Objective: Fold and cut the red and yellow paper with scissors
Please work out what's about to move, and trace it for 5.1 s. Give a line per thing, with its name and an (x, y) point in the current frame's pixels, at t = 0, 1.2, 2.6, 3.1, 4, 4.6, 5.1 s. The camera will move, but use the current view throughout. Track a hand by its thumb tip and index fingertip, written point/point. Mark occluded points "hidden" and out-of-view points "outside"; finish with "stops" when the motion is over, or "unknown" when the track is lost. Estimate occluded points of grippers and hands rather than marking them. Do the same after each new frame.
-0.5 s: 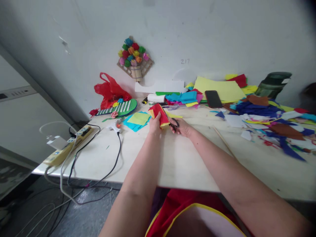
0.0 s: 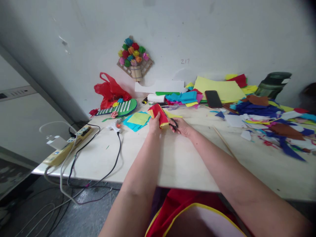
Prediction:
black-handled scissors: (171, 122) (172, 122) (172, 121) (175, 119) (184, 112) (176, 114) (174, 114)
right hand: (179, 121)/(182, 126) (180, 121)/(183, 126) (180, 122)/(181, 124) (185, 120)/(184, 124) (194, 113)/(192, 116) (181, 119)/(184, 116) (180, 121)/(184, 115)

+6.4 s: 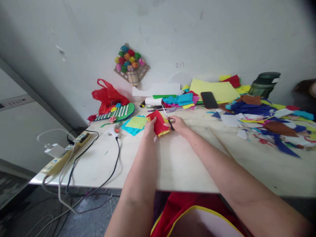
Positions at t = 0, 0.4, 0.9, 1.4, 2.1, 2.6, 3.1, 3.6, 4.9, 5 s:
black-handled scissors: (168, 120) (172, 123) (174, 125) (172, 125) (173, 126) (171, 124) (171, 124) stops
right hand: (175, 126)/(178, 122) (181, 126)/(183, 129) (186, 128)/(185, 131) (183, 128)/(184, 131) (185, 128)/(184, 132) (182, 126)/(184, 129) (180, 124)/(183, 127) (179, 130)/(182, 128) (179, 129)/(182, 126) (179, 129)/(181, 125)

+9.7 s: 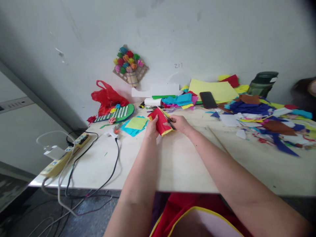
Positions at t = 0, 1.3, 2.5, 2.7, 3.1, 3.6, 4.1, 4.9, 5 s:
black-handled scissors: (168, 119) (169, 119) (169, 119) (169, 119) (170, 118) (181, 118) (180, 121) hidden hidden
right hand: (178, 126)/(178, 124) (177, 124)/(179, 124) (178, 122)/(182, 125) (177, 122)/(180, 124) (180, 120)/(181, 123) (190, 122)/(194, 121) (193, 122)/(194, 122) (187, 116)/(188, 121) (187, 116)/(188, 121)

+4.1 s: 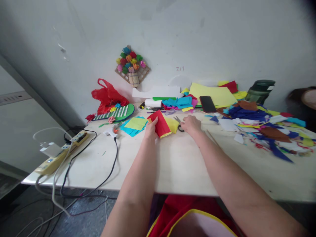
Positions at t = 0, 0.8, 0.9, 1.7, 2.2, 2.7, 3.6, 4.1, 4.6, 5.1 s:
red paper square: (160, 124) (166, 120) (166, 120) (164, 122) (166, 120) (168, 121) (168, 121) (173, 117) (174, 115) (176, 116)
yellow paper square: (166, 134) (169, 132) (169, 131) (170, 133) (170, 131) (172, 132) (172, 133) (170, 130) (162, 120) (142, 118)
left hand: (171, 119)/(169, 118) (174, 120)/(172, 123) (173, 119)/(171, 123) (169, 118)/(170, 122) (173, 119)/(172, 121) (174, 120)/(172, 121) (174, 119)/(173, 122) (178, 124)/(176, 125) (174, 122)/(171, 125) (152, 122)/(153, 123)
right hand: (193, 124)/(194, 124) (187, 118)/(188, 123) (187, 118)/(188, 123) (185, 119)/(187, 125) (187, 118)/(189, 122) (189, 119)/(189, 115) (187, 118)/(188, 121) (194, 116)/(194, 119) stops

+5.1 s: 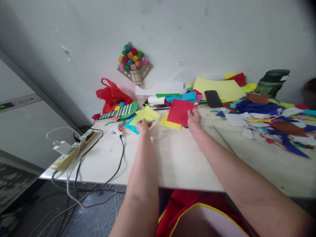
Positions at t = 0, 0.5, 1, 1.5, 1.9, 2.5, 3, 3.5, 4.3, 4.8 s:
black-handled scissors: (185, 121) (185, 121) (185, 121) (185, 121) (189, 118) (203, 119) stops
red paper square: (180, 113) (189, 114) (184, 114) (174, 121) (170, 122) (173, 121) (188, 115) (192, 116) (181, 123) (183, 112)
yellow paper offcut: (169, 122) (169, 122) (169, 122) (169, 122) (169, 122) (169, 122) (169, 122) (178, 119) (176, 116) (177, 112)
left hand: (156, 119)/(157, 120) (168, 117)/(167, 117) (181, 116)/(180, 120) (182, 120)/(174, 113) (178, 122)/(173, 113) (183, 120)/(176, 110) (192, 128)/(187, 123) (189, 132)/(191, 126) (189, 131)/(189, 126) (186, 121)/(185, 119)
right hand: (201, 112)/(200, 115) (206, 111)/(206, 114) (203, 111)/(203, 111) (200, 115)/(199, 116) (201, 124)/(202, 120) (189, 116)/(188, 119) (199, 112)/(201, 111) (210, 111)/(206, 110) (197, 126)/(196, 122) (197, 114)/(198, 110)

